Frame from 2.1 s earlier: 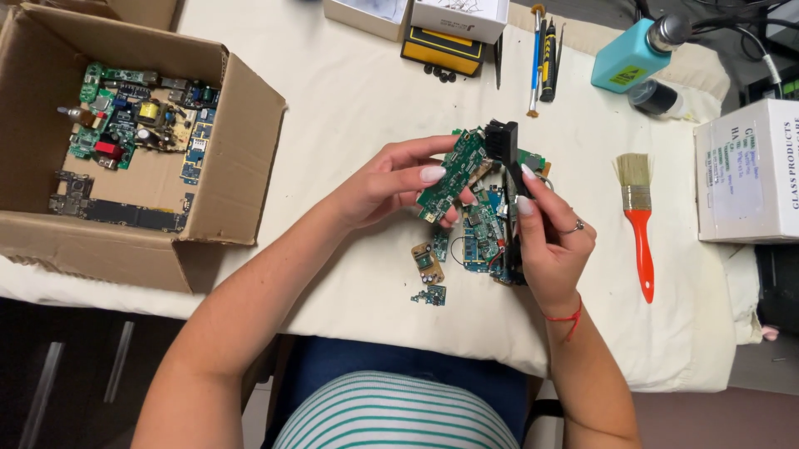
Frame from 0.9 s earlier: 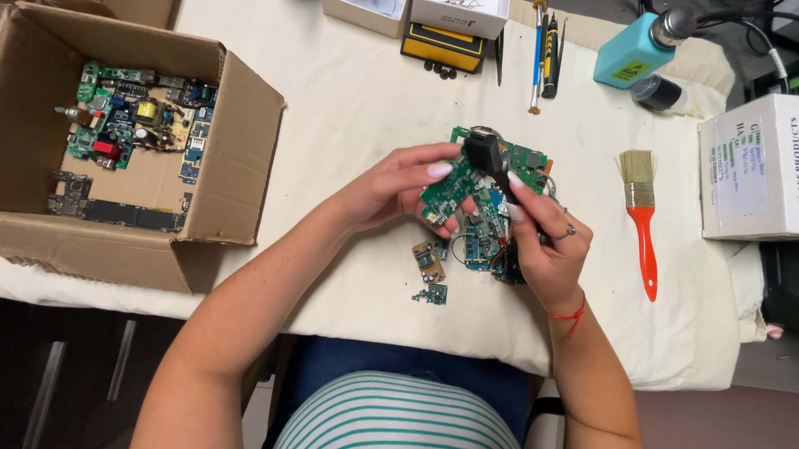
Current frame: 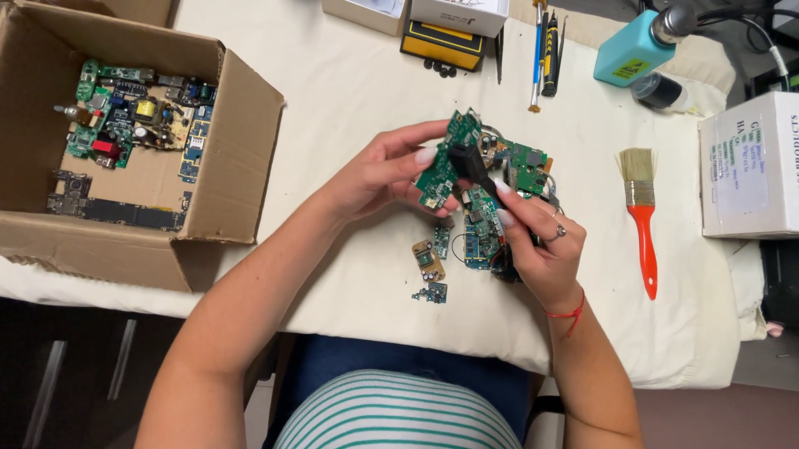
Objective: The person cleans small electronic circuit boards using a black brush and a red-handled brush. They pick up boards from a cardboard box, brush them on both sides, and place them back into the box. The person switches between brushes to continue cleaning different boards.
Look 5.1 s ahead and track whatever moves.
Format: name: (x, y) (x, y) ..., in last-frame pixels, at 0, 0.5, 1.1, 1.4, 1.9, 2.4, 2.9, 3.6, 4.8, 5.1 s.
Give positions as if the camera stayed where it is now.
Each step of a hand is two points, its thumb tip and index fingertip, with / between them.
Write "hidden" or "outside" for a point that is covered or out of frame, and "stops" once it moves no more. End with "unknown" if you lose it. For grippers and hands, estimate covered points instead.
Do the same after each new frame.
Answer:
green circuit board with orange parts: (447, 158) (455, 180) (446, 146) (460, 166) (448, 147) (447, 149) (450, 158) (446, 173) (442, 162) (442, 163)
black brush: (502, 200) (496, 206) (487, 215) (480, 218) (479, 217) (481, 217) (476, 221) (498, 202) (493, 211) (516, 189)
left hand: (430, 158)/(468, 128) (442, 173)/(474, 140) (428, 154)/(455, 113) (437, 168)/(469, 132) (424, 146)/(456, 118) (425, 146)/(459, 115) (429, 156)/(463, 128) (429, 164)/(465, 143) (421, 153)/(462, 141) (419, 158)/(461, 145)
right hand: (504, 212)/(500, 190) (500, 217)/(495, 195) (489, 224)/(483, 202) (485, 231)/(478, 209) (486, 229)/(477, 208) (489, 227)/(479, 207) (479, 235)/(475, 214) (503, 214)/(500, 194) (492, 226)/(491, 206) (518, 201)/(517, 177)

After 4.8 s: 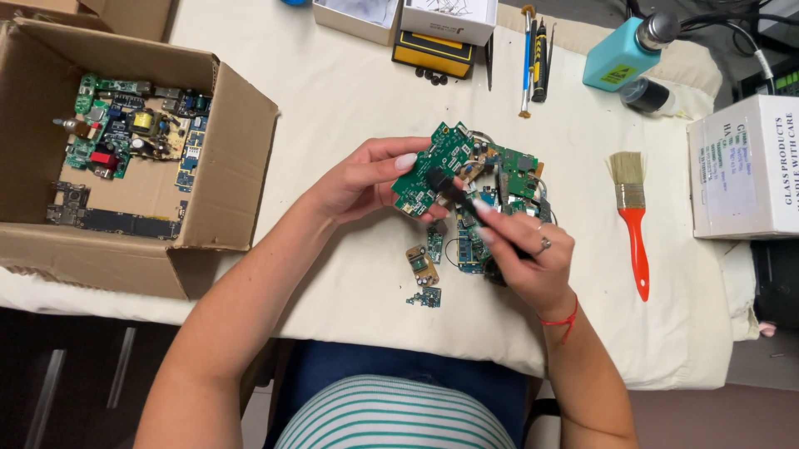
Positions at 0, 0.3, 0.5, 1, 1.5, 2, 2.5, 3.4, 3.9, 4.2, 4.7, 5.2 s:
green circuit board with orange parts: (432, 168) (431, 170) (433, 162) (427, 144) (414, 115) (425, 141) (399, 110) (428, 152) (437, 184) (433, 188) (439, 169) (437, 155)
black brush: (483, 216) (505, 194) (474, 224) (472, 227) (467, 211) (491, 206) (480, 217) (477, 218) (499, 212) (497, 211) (506, 205) (473, 217)
left hand: (410, 161)/(451, 149) (409, 165)/(450, 152) (408, 156)/(448, 141) (398, 150)/(437, 102) (392, 137)/(411, 79) (429, 170)/(428, 102) (403, 141)/(410, 84) (419, 179)/(446, 135) (420, 198)/(464, 178) (414, 194)/(457, 186) (411, 160)/(457, 176) (417, 139)/(460, 160)
right hand: (483, 231)/(481, 211) (508, 205)/(506, 182) (477, 236)/(471, 216) (475, 236)/(468, 216) (474, 226)/(470, 204) (498, 217)/(491, 189) (489, 226)/(478, 202) (483, 228)/(476, 206) (504, 224)/(503, 201) (503, 222)/(504, 201) (507, 216)/(513, 197) (479, 229)/(471, 209)

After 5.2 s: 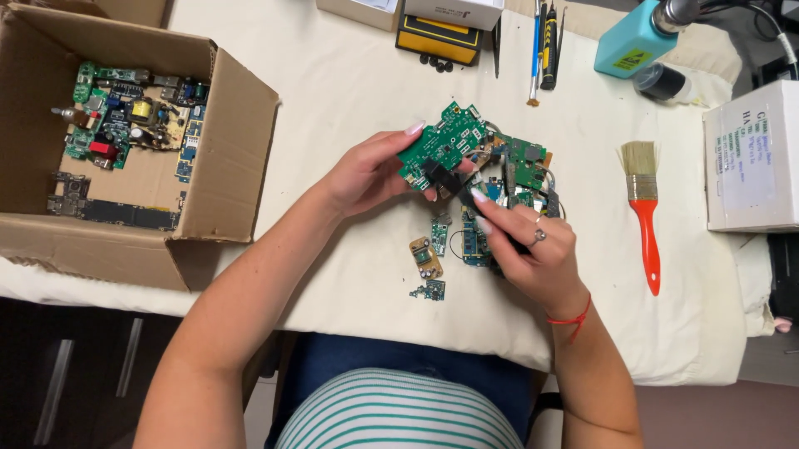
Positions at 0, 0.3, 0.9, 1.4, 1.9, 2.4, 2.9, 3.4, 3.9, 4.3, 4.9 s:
green circuit board with orange parts: (442, 146) (445, 149) (445, 148) (448, 150) (442, 113) (454, 137) (407, 77) (92, 114) (153, 166) (140, 177) (147, 176)
black brush: (479, 210) (467, 221) (512, 178) (509, 179) (488, 201) (465, 196) (511, 173) (508, 176) (498, 178) stops
left hand: (421, 129)/(466, 150) (424, 132)/(466, 154) (428, 130)/(468, 154) (434, 144)/(471, 150) (442, 144)/(442, 94) (440, 150)/(420, 81) (422, 113)/(364, 54) (128, 150)/(45, 75) (127, 193)/(145, 139) (167, 215)/(102, 195) (175, 190)/(114, 182)
right hand: (486, 222)/(477, 201) (476, 231)/(463, 213) (520, 189)/(518, 164) (521, 192)/(523, 168) (499, 212)/(498, 187) (480, 205)/(479, 183) (535, 178)/(540, 153) (537, 176)/(542, 151) (529, 177)/(532, 153) stops

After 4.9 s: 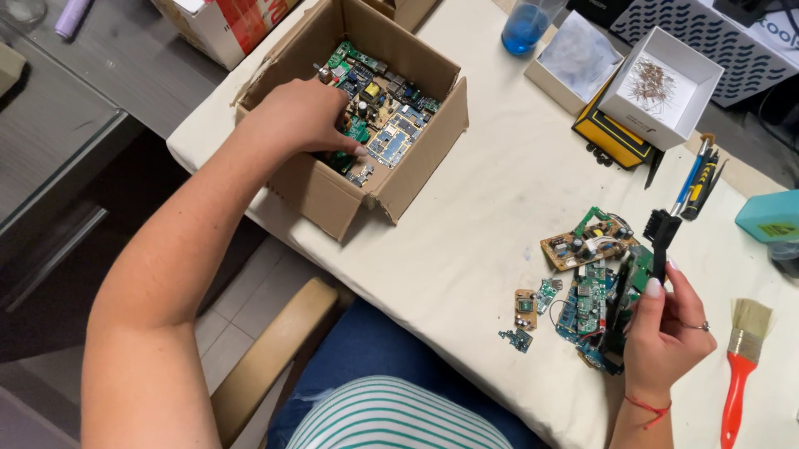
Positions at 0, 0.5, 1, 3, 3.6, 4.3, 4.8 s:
green circuit board with orange parts: (351, 135) (352, 140) (354, 146) (496, 128) (653, 260) (634, 255) (625, 259)
black brush: (658, 271) (723, 284) (734, 290) (711, 304) stops
red-handled paintbrush: (740, 369) (740, 369) (740, 369) (740, 369) (753, 373) outside (759, 346)
left hand: (362, 154)/(324, 128) (462, 162)/(433, 168) (562, 239)/(559, 227) (504, 142)/(475, 133) (632, 299)/(660, 254) (614, 294)/(649, 250) (600, 293)/(637, 257)
right hand: (658, 284)/(671, 266) (705, 300)/(724, 282) (717, 294)/(717, 293) unknown

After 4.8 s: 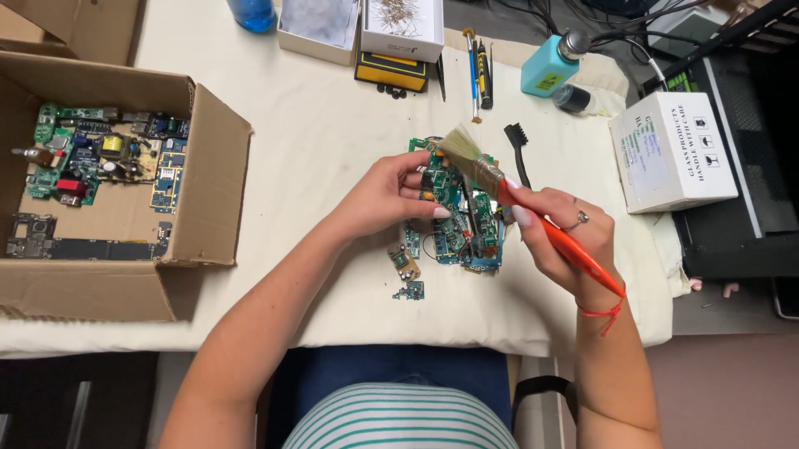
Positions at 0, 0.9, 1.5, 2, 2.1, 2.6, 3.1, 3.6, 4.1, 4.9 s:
green circuit board with orange parts: (439, 177) (439, 175) (437, 164) (430, 150) (434, 156) (424, 136) (424, 136) (440, 152) stops
red-handled paintbrush: (524, 206) (479, 229) (460, 242) (468, 241) (470, 233) (511, 226) (493, 241) (536, 220) (524, 220) (541, 218)
left hand: (440, 217)/(450, 169) (444, 212)/(450, 158) (440, 206)/(447, 150) (436, 196)/(440, 139) (438, 199)/(442, 142) (436, 179)/(431, 130) (436, 175)/(424, 128) (445, 197)/(444, 144) (438, 197)/(437, 145) (438, 191)/(429, 124)
right hand: (521, 207)/(514, 191) (519, 215)/(504, 206) (502, 222)/(485, 211) (505, 222)/(487, 215) (513, 219)/(498, 208) (545, 209)/(526, 197) (515, 229)/(497, 218) (553, 209)/(539, 194) (544, 209)/(529, 194) (550, 202)/(534, 184)

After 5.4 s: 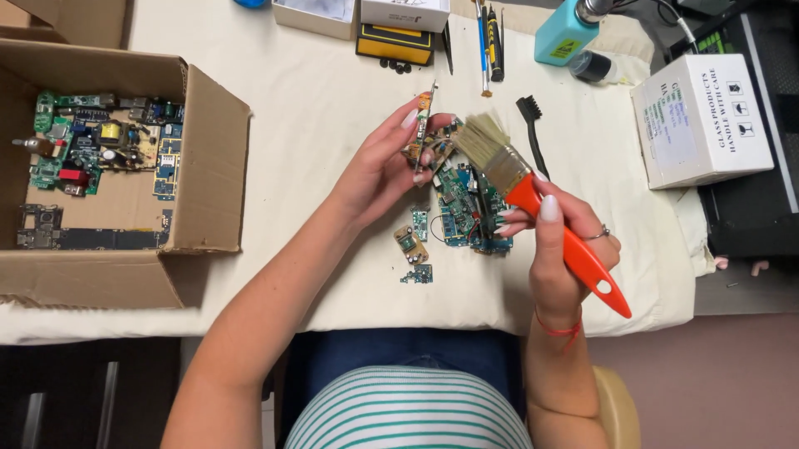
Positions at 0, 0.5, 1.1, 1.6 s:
red-handled paintbrush: (536, 206) (501, 195) (498, 216) (495, 224)
left hand: (414, 125)/(431, 97) (413, 118)/(439, 125) (397, 103)/(448, 110) (394, 105)/(445, 111)
right hand: (549, 204)/(535, 183) (509, 199)/(499, 174) (504, 214)/(489, 190) (506, 215)/(490, 197)

